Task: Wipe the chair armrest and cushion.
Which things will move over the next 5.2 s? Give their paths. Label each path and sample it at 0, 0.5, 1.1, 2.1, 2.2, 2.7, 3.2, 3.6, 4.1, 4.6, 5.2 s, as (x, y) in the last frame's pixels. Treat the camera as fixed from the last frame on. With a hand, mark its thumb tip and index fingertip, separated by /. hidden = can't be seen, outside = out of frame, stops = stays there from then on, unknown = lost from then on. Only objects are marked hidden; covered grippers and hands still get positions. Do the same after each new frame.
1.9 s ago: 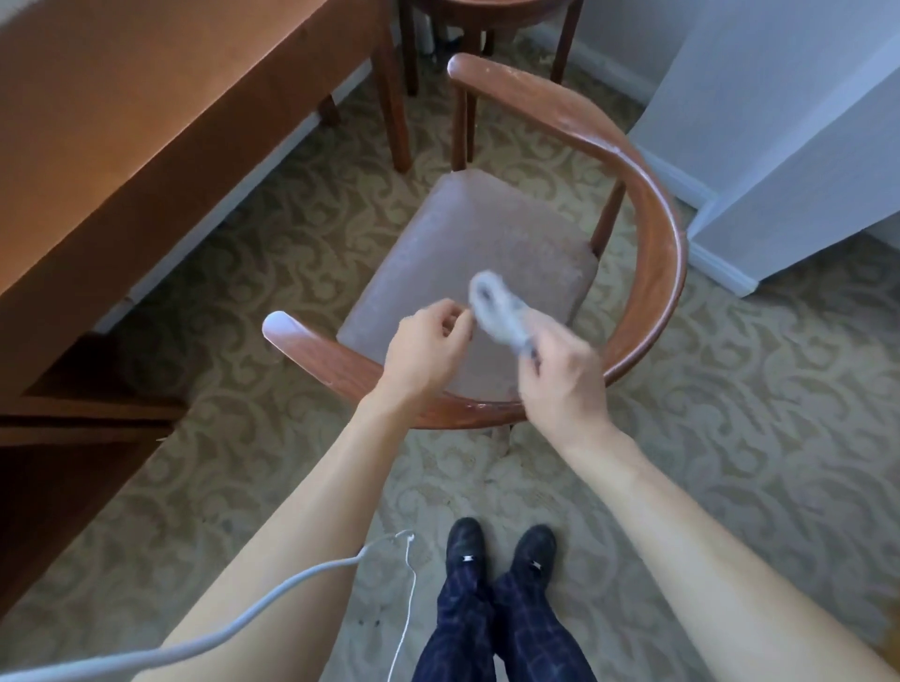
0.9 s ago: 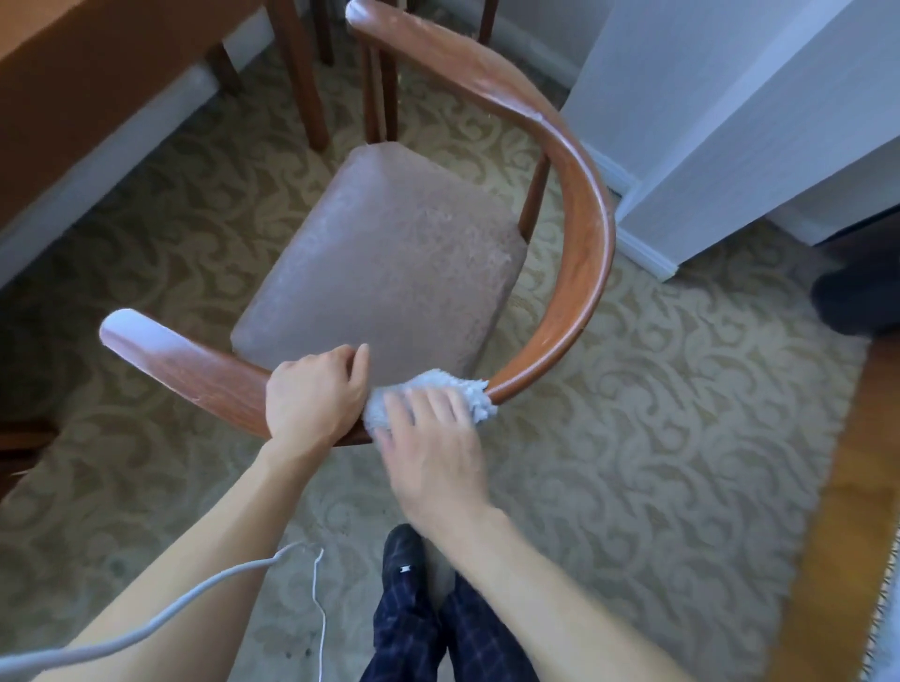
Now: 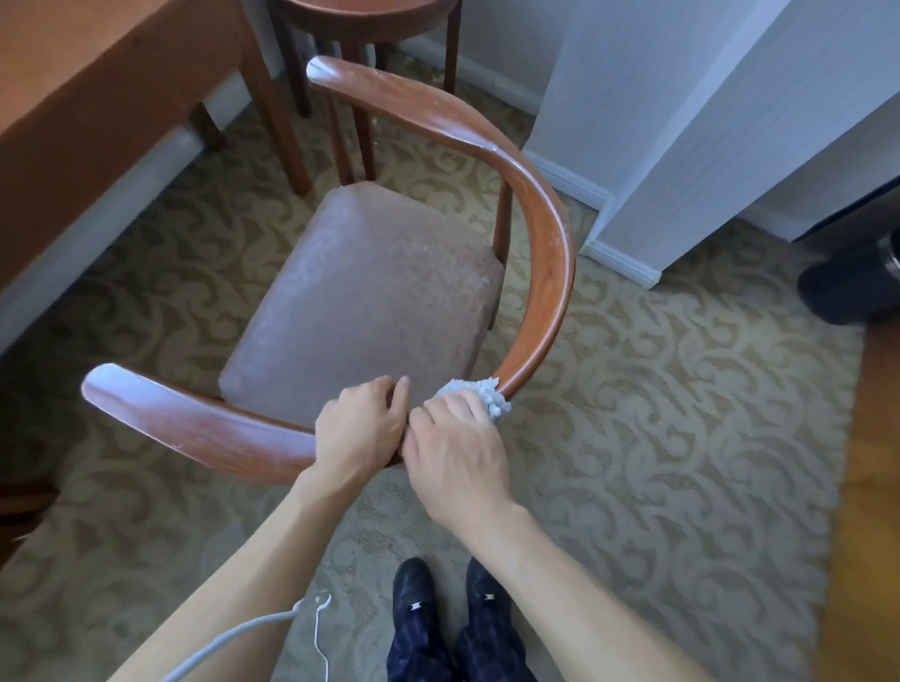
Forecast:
light blue-grey cleaning cloth: (467, 402) (519, 342) (525, 279) (554, 248) (548, 225) (548, 238) (543, 220) (541, 203) (516, 158) (459, 131) (467, 137)
left hand: (399, 378)/(387, 414) (419, 394)/(411, 411) (461, 277)/(471, 308) (514, 289)/(515, 306) (515, 298)/(508, 305) (517, 311)/(492, 296) (510, 294)/(527, 319) (520, 260)/(538, 271) (504, 189)/(521, 198) (504, 191)/(498, 207) (503, 200)/(505, 216)
right hand: (420, 422)/(425, 444) (512, 366)/(500, 378) (530, 290)/(531, 318) (552, 278)/(555, 297) (553, 243)/(561, 263) (556, 262)/(543, 276) (543, 245)/(537, 265) (545, 227)/(549, 232) (535, 166)/(535, 178) (474, 137)/(465, 153) (484, 157)/(484, 169)

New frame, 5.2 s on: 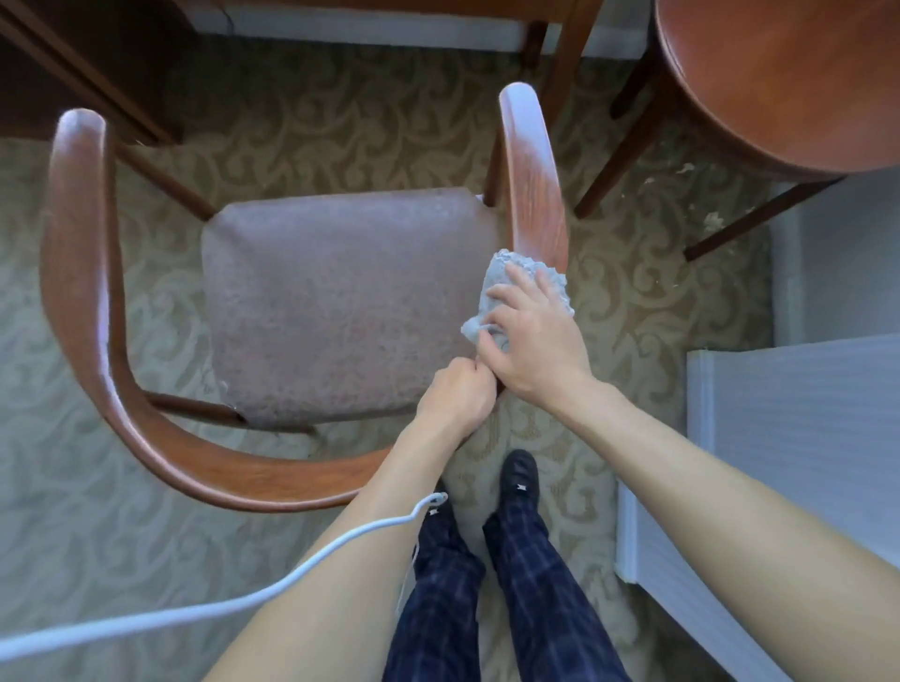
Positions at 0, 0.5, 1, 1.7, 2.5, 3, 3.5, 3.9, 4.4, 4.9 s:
light blue-grey cleaning cloth: (515, 295) (515, 289) (529, 248) (527, 199) (527, 154) (529, 110) (557, 208) (549, 292) (514, 366) (523, 354)
left hand: (476, 373)/(475, 382) (483, 337)/(487, 361) (508, 293)/(508, 311) (511, 269)/(515, 299) (512, 270)/(519, 302) (511, 272)/(516, 304) (505, 278)/(516, 306) (517, 295)/(509, 326) (465, 387)/(448, 420) (470, 386)/(443, 428)
right hand: (497, 327)/(495, 334) (501, 322)/(491, 316) (531, 291)/(526, 261) (520, 240)/(527, 194) (520, 198)/(538, 143) (539, 131)/(533, 110) (559, 234)/(566, 195) (541, 323)/(570, 280) (497, 395)/(535, 361) (510, 368)/(535, 341)

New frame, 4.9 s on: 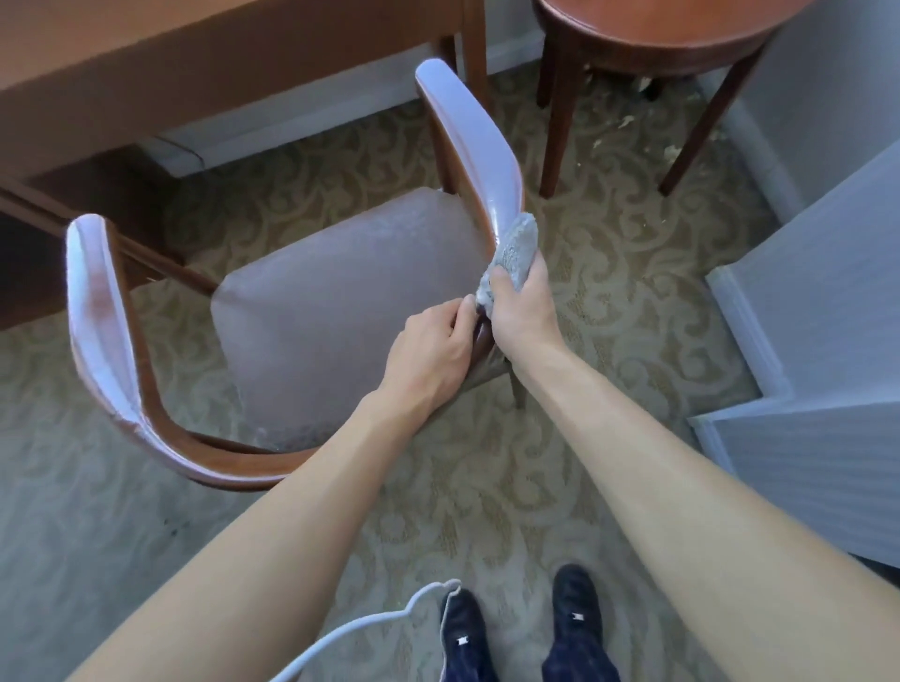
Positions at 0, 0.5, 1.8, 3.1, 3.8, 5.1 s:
light blue-grey cleaning cloth: (510, 260) (465, 369) (406, 430) (300, 465) (231, 472) (178, 455)
left hand: (468, 298)/(457, 344) (392, 369)/(416, 390) (295, 437)/(313, 450) (244, 426)/(232, 441) (236, 431)/(229, 442) (176, 398)/(169, 407)
right hand: (501, 273)/(518, 248) (451, 365)/(476, 352) (416, 397)/(414, 416) (303, 442)/(317, 445) (245, 449)/(239, 443) (149, 425)/(194, 434)

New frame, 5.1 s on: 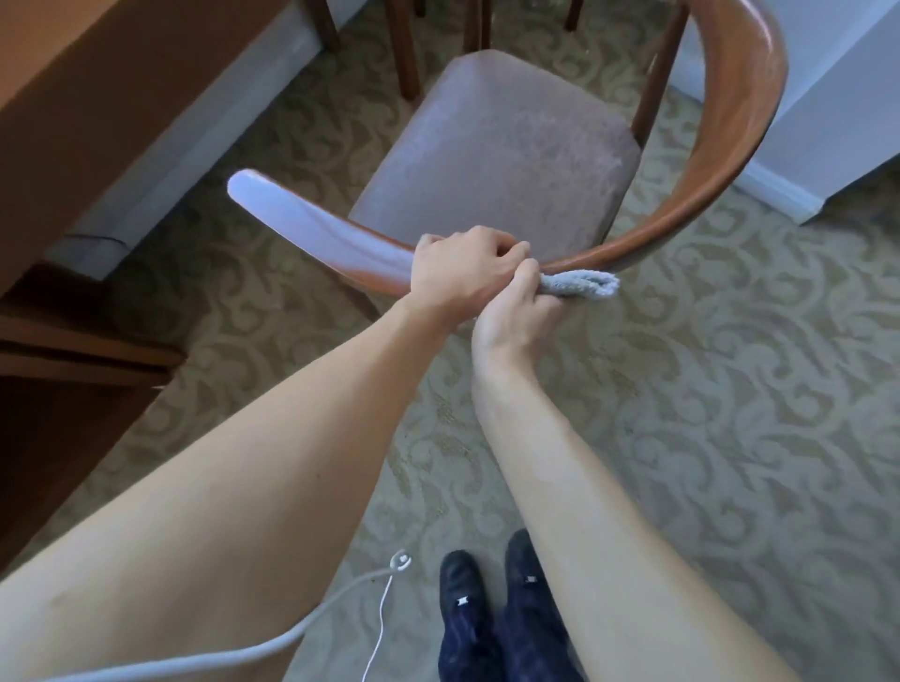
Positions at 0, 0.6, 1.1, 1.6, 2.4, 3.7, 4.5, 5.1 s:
light blue-grey cleaning cloth: (562, 285) (470, 315) (411, 309) (422, 294) (330, 259) (288, 31) (528, 137) (565, 110)
left hand: (512, 245)/(493, 277) (440, 224)/(402, 261) (435, 226)/(412, 259) (404, 227)/(414, 244) (337, 194)/(318, 228) (290, 9)/(304, 14) (475, 109)/(490, 80) (478, 109)/(491, 86)
right hand: (527, 266)/(540, 278) (508, 290)/(482, 296) (408, 297)/(404, 288) (450, 273)/(429, 284) (330, 240)/(331, 238) outside (486, 136)/(517, 153) (542, 96)/(570, 80)

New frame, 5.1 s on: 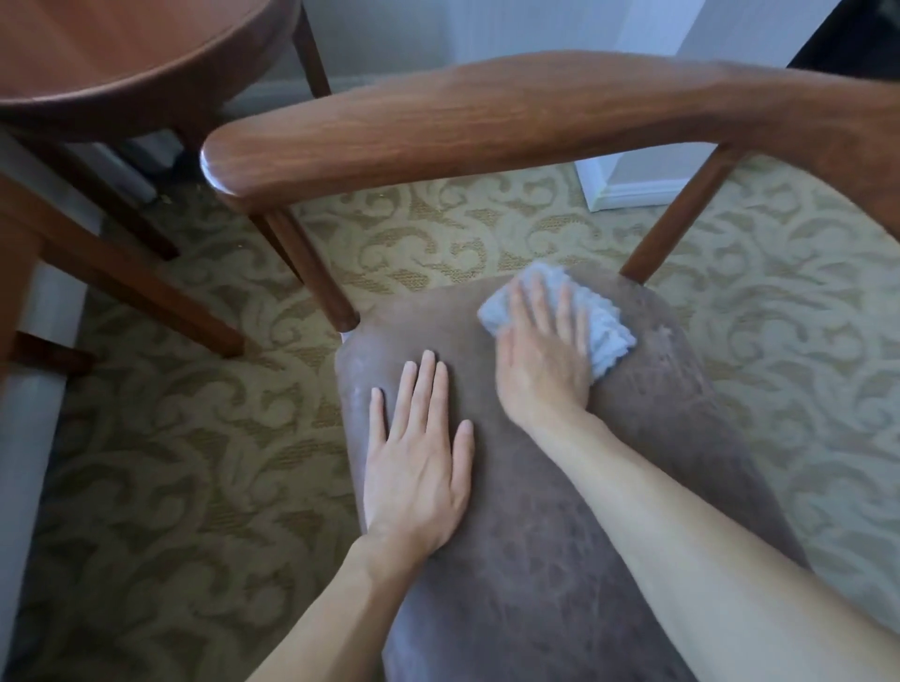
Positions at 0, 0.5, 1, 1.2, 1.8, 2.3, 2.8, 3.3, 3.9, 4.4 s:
light blue-grey cleaning cloth: (557, 321) (631, 325) (440, 350) (572, 336) (469, 402) (586, 369) (530, 406) (462, 421) (596, 456) (728, 470)
left hand: (460, 417)/(436, 363) (439, 424)/(423, 363) (422, 406)/(386, 357) (434, 422)/(401, 370) (400, 436)/(400, 378) (418, 446)/(396, 391) (432, 439)/(400, 401) (418, 439)/(402, 413) (468, 485)/(433, 435) (474, 489)/(442, 433)
right hand: (511, 323)/(522, 278) (593, 336)/(594, 289) (401, 397)/(384, 341) (531, 358)/(531, 312) (421, 431)/(414, 380) (540, 381)/(573, 330) (494, 438)/(489, 380) (407, 467)/(422, 396) (551, 487)/(562, 425) (678, 469)/(715, 421)

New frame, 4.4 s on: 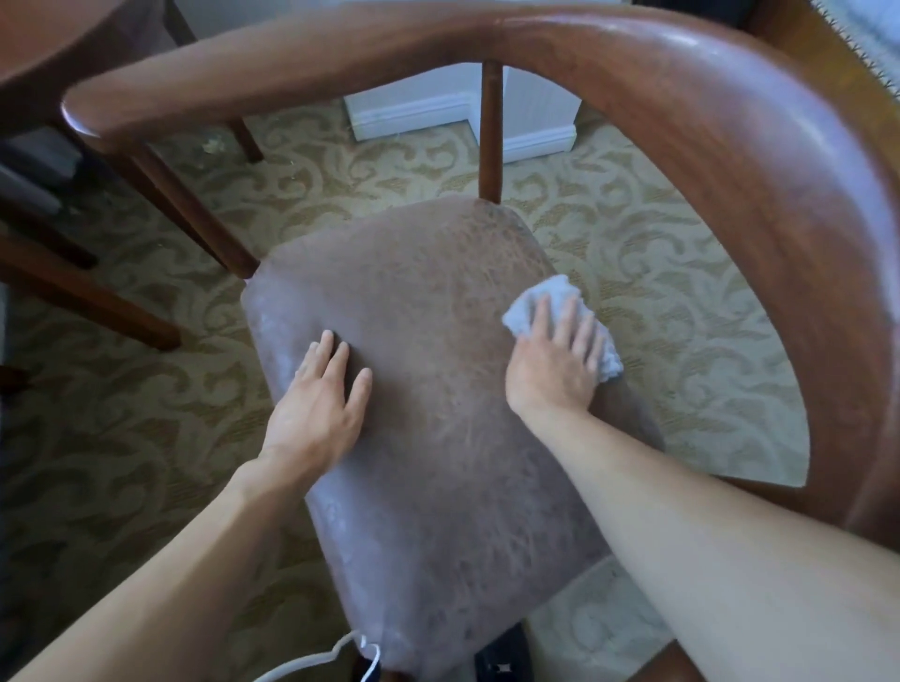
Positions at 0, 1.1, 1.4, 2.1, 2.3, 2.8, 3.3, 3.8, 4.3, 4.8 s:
light blue-grey cleaning cloth: (562, 329) (532, 416) (609, 450) (495, 528) (415, 544) (481, 577) (409, 646) (349, 458) (281, 316) (461, 271)
left hand: (361, 372)/(337, 341) (356, 382)/(344, 349) (357, 382)/(344, 343) (350, 404)/(340, 363) (356, 434)/(350, 390) (361, 518)/(372, 469) (325, 498)/(322, 448) (264, 435)/(255, 401) (243, 349)/(231, 321) (297, 331)/(289, 308)
right hand: (528, 336)/(551, 295) (488, 413)/(528, 378) (560, 466)/(639, 418) (472, 521)/(551, 490) (364, 555)/(443, 502) (476, 530)/(479, 513) (407, 578)/(387, 575) (323, 515)/(294, 450) (261, 364)/(239, 306) (441, 276)/(453, 240)

